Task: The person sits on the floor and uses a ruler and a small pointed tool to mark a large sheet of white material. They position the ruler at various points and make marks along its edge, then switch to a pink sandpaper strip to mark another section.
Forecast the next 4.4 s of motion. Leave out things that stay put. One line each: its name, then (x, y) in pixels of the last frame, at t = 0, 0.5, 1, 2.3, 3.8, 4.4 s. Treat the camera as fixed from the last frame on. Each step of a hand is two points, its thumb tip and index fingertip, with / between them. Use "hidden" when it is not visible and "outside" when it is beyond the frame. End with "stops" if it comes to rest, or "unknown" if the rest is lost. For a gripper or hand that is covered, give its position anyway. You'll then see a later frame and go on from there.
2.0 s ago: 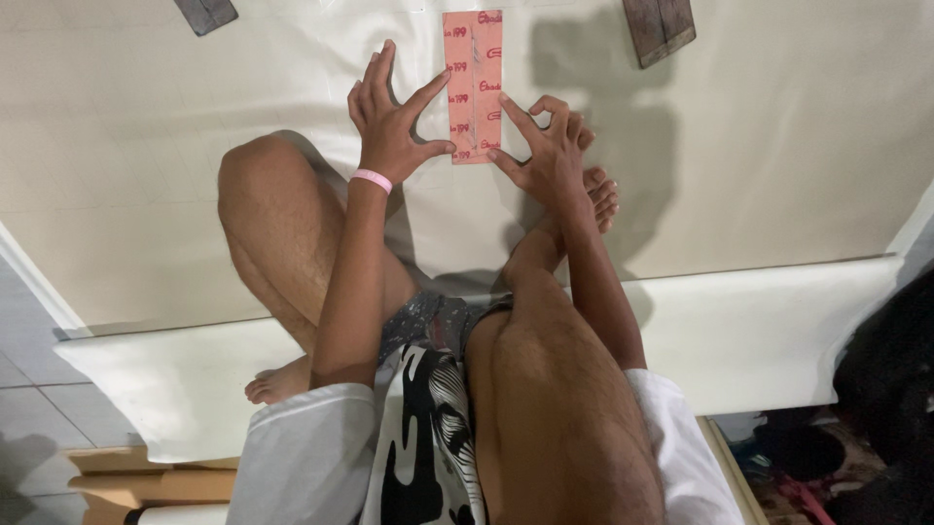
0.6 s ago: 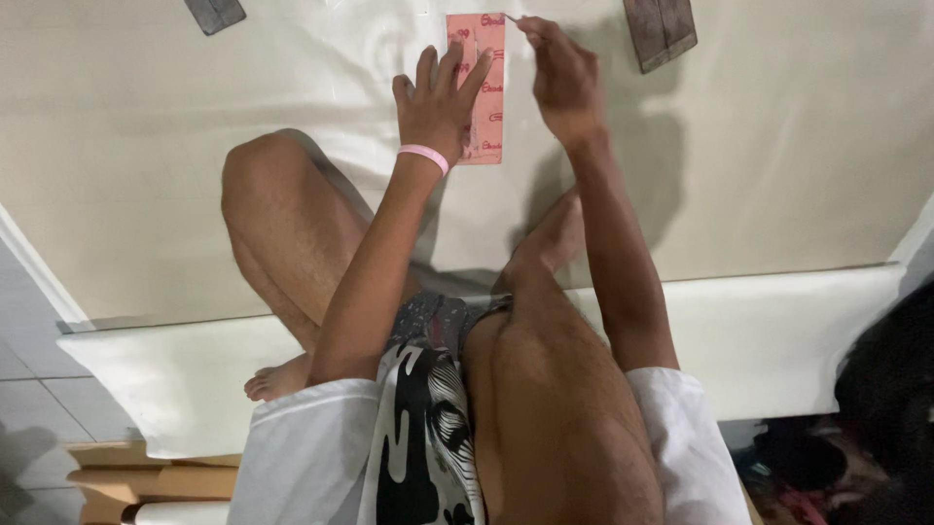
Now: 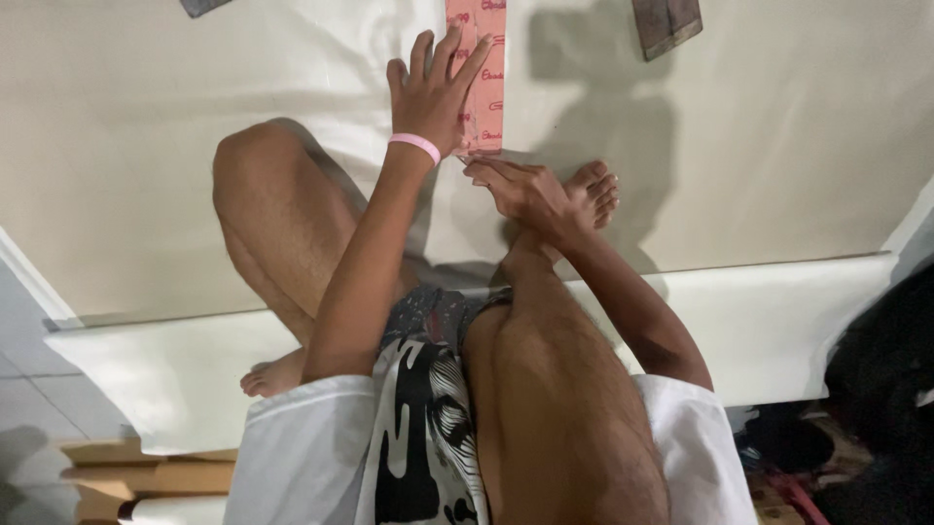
pink rectangular strip with red print: (477, 73) (480, 83) (502, 86) (498, 73) stops
small pointed metal tool: (468, 162) (487, 54) (546, 110) (552, 131) (552, 132) (552, 54)
left hand: (454, 128)/(482, 38) (466, 150)/(460, 37) (485, 157)/(497, 84) (487, 145)/(498, 77) (487, 144)/(498, 75) (486, 142)/(496, 65)
right hand: (493, 185)/(477, 174) (507, 103)/(492, 83) (574, 122)/(553, 112) (584, 138)/(562, 129) (585, 137)/(561, 128) (581, 70)/(571, 55)

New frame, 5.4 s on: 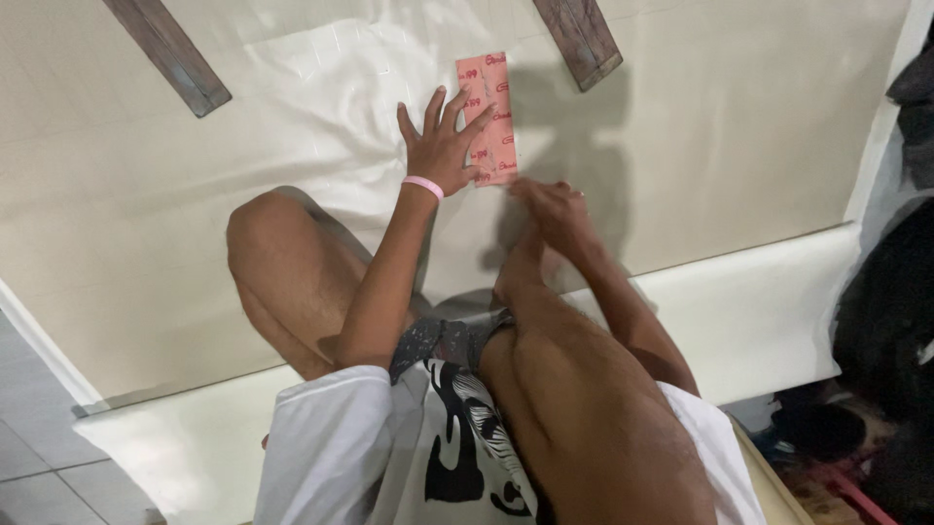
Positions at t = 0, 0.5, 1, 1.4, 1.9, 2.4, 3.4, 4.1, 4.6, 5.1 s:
pink rectangular strip with red print: (487, 120) (489, 119) (470, 131) (446, 140) (525, 142) (511, 122) (510, 123) stops
small pointed metal tool: (509, 185) hidden hidden hidden hidden hidden hidden hidden (489, 66) (532, 61)
short brown rectangular block: (578, 31) (578, 31) (575, 38) (707, 74) (697, 81) stops
left hand: (481, 179)/(491, 108) (481, 178)/(474, 91) (464, 161)/(469, 117) (469, 150)/(440, 138) (494, 147)/(483, 135) (495, 173)/(483, 113) (495, 172)/(485, 115) (494, 189)/(483, 117) (491, 187)/(504, 111) (491, 186)/(505, 111)
right hand: (530, 200)/(518, 189) (517, 157)/(497, 140) (576, 95)/(577, 64) (669, 119)/(692, 96) (535, 185)/(551, 130) (524, 167)/(537, 113) (521, 169)/(536, 115) (598, 75)/(589, 59) (510, 86)/(498, 79) (552, 78)/(539, 69)

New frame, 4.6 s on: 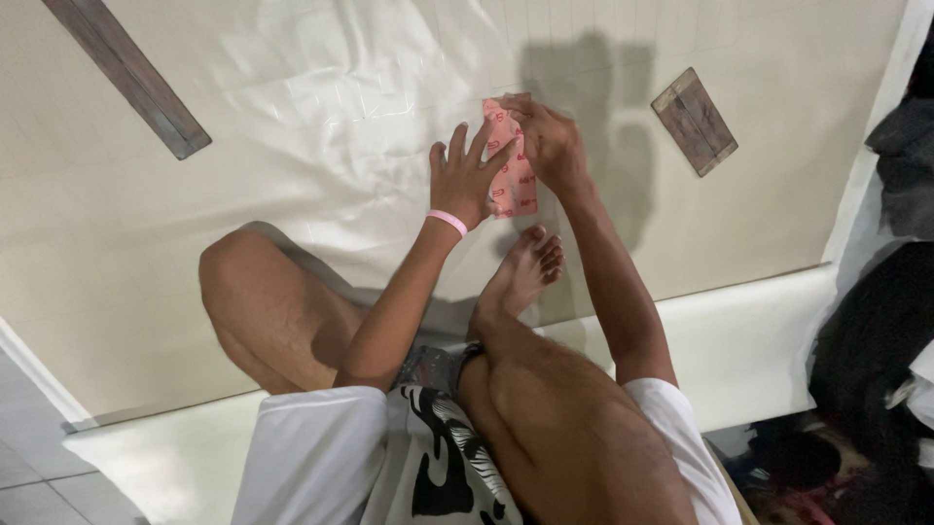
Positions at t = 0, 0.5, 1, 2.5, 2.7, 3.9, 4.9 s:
pink rectangular strip with red print: (509, 156) (511, 153) (518, 154) (561, 148) stops
small pointed metal tool: (504, 101) (544, 97) hidden (585, 192) (591, 191) (593, 184) (600, 167)
left hand: (496, 213)/(513, 142) (496, 212)/(515, 142) (500, 214)/(519, 144) (544, 214)/(544, 120) (547, 212)/(547, 115) (548, 204)/(559, 142) (545, 200)/(560, 140)
right hand: (523, 121)/(511, 113) (562, 115)/(550, 105) (552, 241)/(544, 221) (606, 199)/(594, 192) (614, 197)/(602, 192) (618, 188)/(607, 185) (623, 171)/(612, 168)

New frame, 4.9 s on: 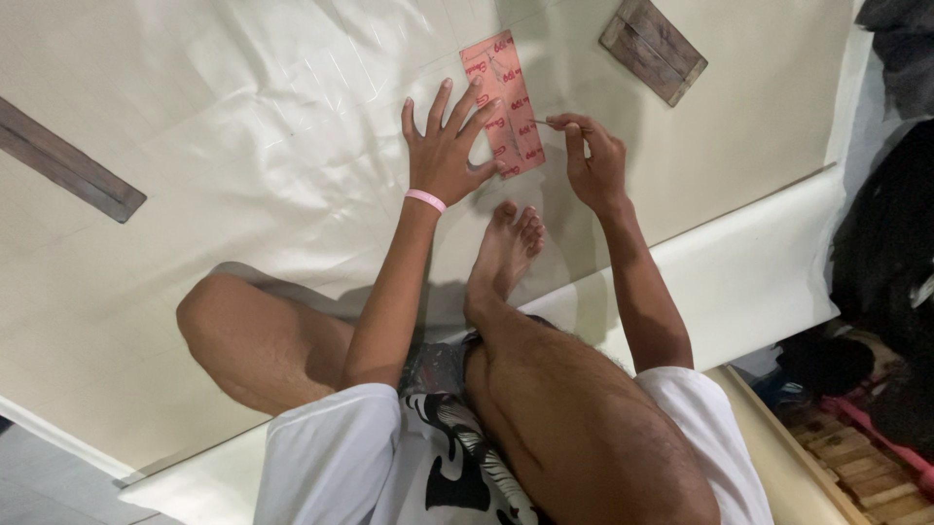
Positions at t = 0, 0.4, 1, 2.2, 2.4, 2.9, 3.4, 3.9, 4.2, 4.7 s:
pink rectangular strip with red print: (504, 104) (498, 102) (491, 101) (500, 97) (506, 97) (523, 92) (518, 108) (518, 108) (518, 108) (495, 104)
small pointed metal tool: (546, 122) (534, 55) (529, 118) (523, 165) hidden hidden hidden hidden hidden hidden
short brown rectangular block: (652, 50) (652, 50) (652, 50) (652, 50) (652, 50) (774, 65) (791, 92) (782, 51) stops
left hand: (500, 170)/(497, 102) (498, 170)/(498, 97) (497, 168)/(496, 92) (505, 166)/(475, 77) (507, 167)/(484, 78) (512, 158)/(511, 103) (449, 165)/(422, 134) (532, 213)/(512, 175) (621, 287)/(621, 234) (491, 163)/(483, 155)
right hand: (571, 120)/(559, 119) (555, 73)/(547, 59) (541, 145)/(530, 123) (551, 168)/(527, 149) (611, 107)/(601, 96) (746, 78)/(790, 68) (765, 123)/(808, 123) (691, 161)/(714, 144) (606, 137)/(625, 102) (530, 161)/(527, 96)

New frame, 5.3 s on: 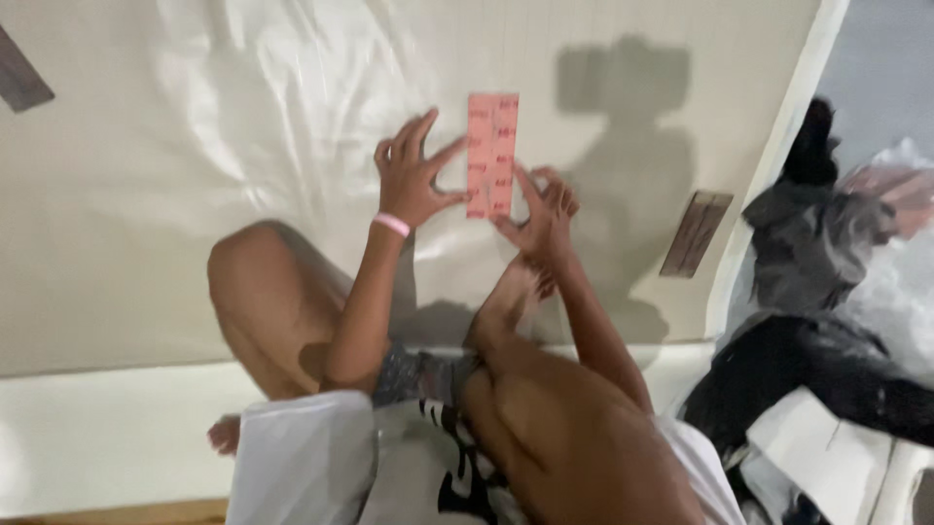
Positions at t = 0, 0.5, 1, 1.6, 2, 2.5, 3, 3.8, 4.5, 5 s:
pink rectangular strip with red print: (492, 156) (493, 149) (490, 159) (490, 161) (481, 163) (482, 166) (480, 161) (491, 167) (536, 163) (539, 166)
small pointed metal tool: hidden hidden hidden hidden (533, 125) (515, 177) (500, 224) (526, 195) (571, 196) (586, 187)
left hand: (470, 203)/(467, 140) (470, 204)/(465, 135) (469, 210)/(468, 142) (473, 224)/(468, 144) (461, 218)/(484, 136) (463, 212)/(488, 134) (462, 205)/(484, 133) (473, 233)/(487, 154) (515, 217)/(529, 155) (516, 222)/(533, 159)
right hand: (493, 219)/(518, 167) (494, 218)/(516, 167) (493, 222)/(516, 172) (499, 218)/(517, 174) (549, 136)/(538, 126) (516, 219)/(509, 203) (515, 237)/(505, 224) (545, 213)/(529, 205) (600, 207)/(581, 203) (615, 203)/(594, 193)

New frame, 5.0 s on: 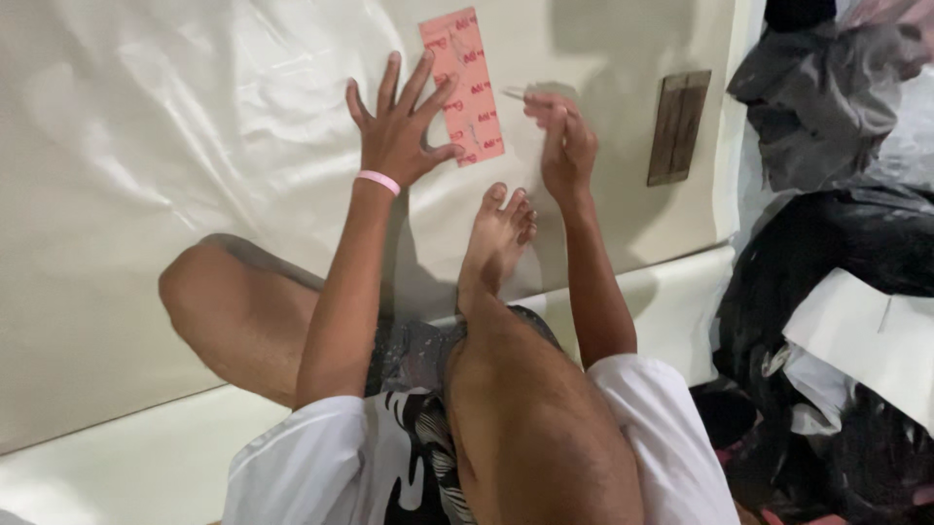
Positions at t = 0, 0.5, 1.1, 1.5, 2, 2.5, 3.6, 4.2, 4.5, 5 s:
pink rectangular strip with red print: (463, 88) (460, 93) (459, 90) (458, 93) (462, 97) (465, 96) (508, 85) stops
small pointed metal tool: (522, 98) (501, 134) (477, 173) (471, 179) (503, 116) hidden (531, 120) (543, 50) (535, 93) (523, 156)
left hand: (461, 161)/(455, 81) (458, 164)/(458, 80) (458, 162)/(460, 77) (457, 164)/(458, 76) (459, 164)/(452, 72) (461, 163)/(443, 80) (502, 146)/(504, 73) stops
right hand: (559, 108)/(536, 103) (495, 73)/(486, 46) (506, 193)/(487, 175) (496, 202)/(478, 186) (528, 131)/(511, 124) (512, 156)/(494, 146) (557, 123)/(542, 117) (571, 72)/(561, 59) (557, 38)/(552, 34) (549, 171)/(532, 158)

